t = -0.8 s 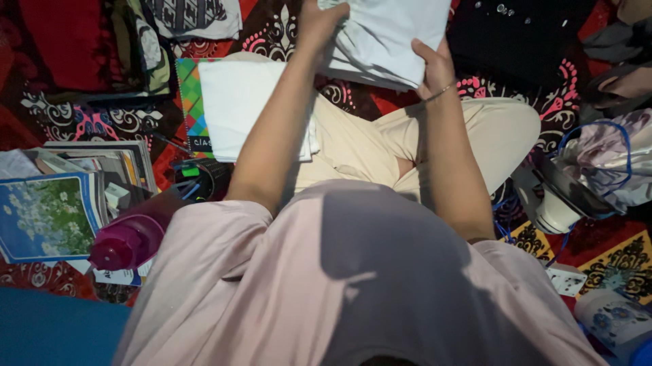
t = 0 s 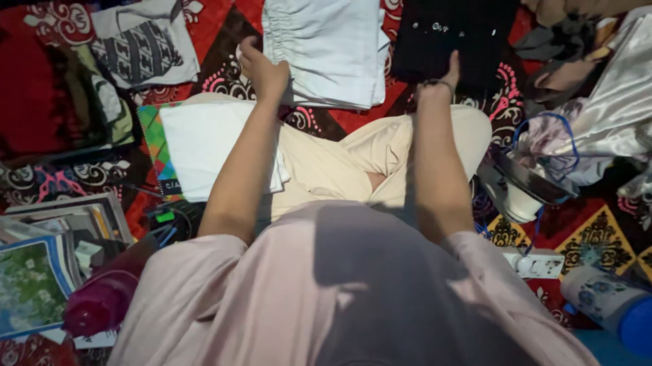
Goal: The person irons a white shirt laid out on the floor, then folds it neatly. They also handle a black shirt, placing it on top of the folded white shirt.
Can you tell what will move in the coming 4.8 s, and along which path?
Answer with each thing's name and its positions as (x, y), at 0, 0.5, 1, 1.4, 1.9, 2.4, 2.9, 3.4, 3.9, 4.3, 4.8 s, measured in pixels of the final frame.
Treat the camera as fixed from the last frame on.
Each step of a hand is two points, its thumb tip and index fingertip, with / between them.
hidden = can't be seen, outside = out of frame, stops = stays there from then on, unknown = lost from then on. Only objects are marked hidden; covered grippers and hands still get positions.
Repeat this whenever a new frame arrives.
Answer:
folded white garment with gathered elastic edge: (324, 49) (320, 60) hidden hidden hidden hidden hidden (273, 26) (275, 32) hidden hidden
folded black shirt: (453, 37) (435, 49) (339, 58) (337, 50) (324, 42) (324, 42) (336, 56) (337, 50) (339, 55) (331, 51) (331, 51)
left hand: (279, 61)/(250, 38) (355, 61)/(378, 72) (306, 41)/(292, 25) (294, 39)/(271, 19) (311, 22)/outside (306, 27)/outside (303, 43)/(270, 28) (303, 45)/(280, 48) (302, 48)/(285, 48) (303, 43)/(276, 25) (302, 63)/(276, 20)
right hand: (454, 51)/(440, 45) (457, 64)/(441, 48) (369, 112)/(368, 109) (365, 103)/(369, 102) (338, 48)/(352, 10) (346, 37)/(373, 19) (374, 55)/(386, 57) (369, 57)/(391, 50) (370, 64)/(394, 52) (369, 55)/(399, 34) (334, 57)/(352, 22)

